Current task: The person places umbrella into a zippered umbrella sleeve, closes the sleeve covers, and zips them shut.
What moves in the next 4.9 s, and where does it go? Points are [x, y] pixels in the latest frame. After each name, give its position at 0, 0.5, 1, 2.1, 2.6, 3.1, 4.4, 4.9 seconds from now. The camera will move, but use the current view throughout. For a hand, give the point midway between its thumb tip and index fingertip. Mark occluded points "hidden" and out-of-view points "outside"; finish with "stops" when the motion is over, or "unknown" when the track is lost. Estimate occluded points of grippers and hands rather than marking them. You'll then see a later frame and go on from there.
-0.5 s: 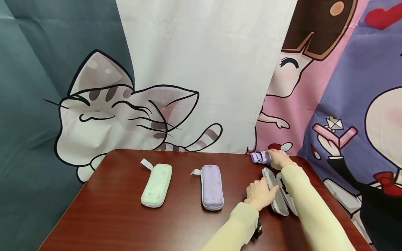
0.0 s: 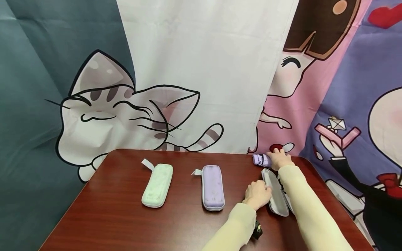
folded purple umbrella: [271, 160] [273, 162] [278, 158] [295, 194] [292, 192] [292, 193] [294, 202] [294, 202]
left hand: [269, 193] [266, 192] [265, 193] [264, 190] [263, 190] [266, 190] [279, 184] [283, 185]
right hand: [271, 159] [272, 162] [276, 159] [294, 190] [287, 186] [288, 185] [297, 197] [294, 197]

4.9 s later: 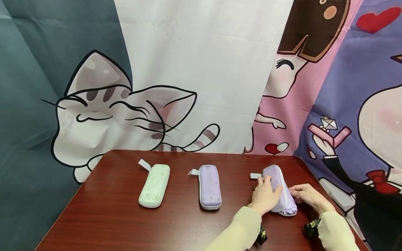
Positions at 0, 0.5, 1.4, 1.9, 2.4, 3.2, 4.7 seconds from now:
left hand: [278, 183] [284, 195] [285, 197] [280, 194] [266, 188] [266, 187] [259, 200]
right hand: [289, 195] [288, 196] [283, 181] [277, 182] [275, 182] [282, 186] [280, 193]

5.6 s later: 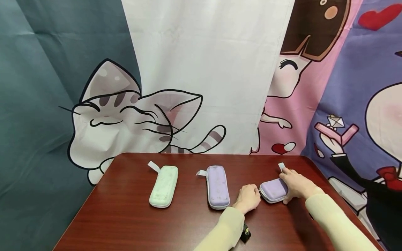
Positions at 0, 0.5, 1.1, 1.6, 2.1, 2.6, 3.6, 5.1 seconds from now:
purple zippered umbrella case: [281, 188] [280, 188] [278, 189] [277, 189] [275, 189] [274, 190] [277, 192] [269, 191]
right hand: [283, 193] [279, 191] [277, 191] [277, 193] [276, 193] [275, 193] [276, 183] [274, 190]

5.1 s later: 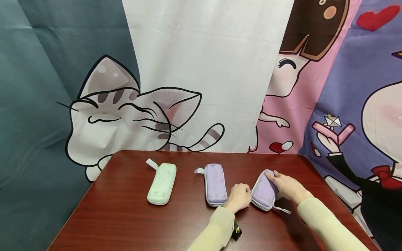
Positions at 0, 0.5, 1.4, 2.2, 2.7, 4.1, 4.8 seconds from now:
left hand: [250, 196] [247, 195] [246, 192] [245, 185] [245, 186] [248, 180] unknown

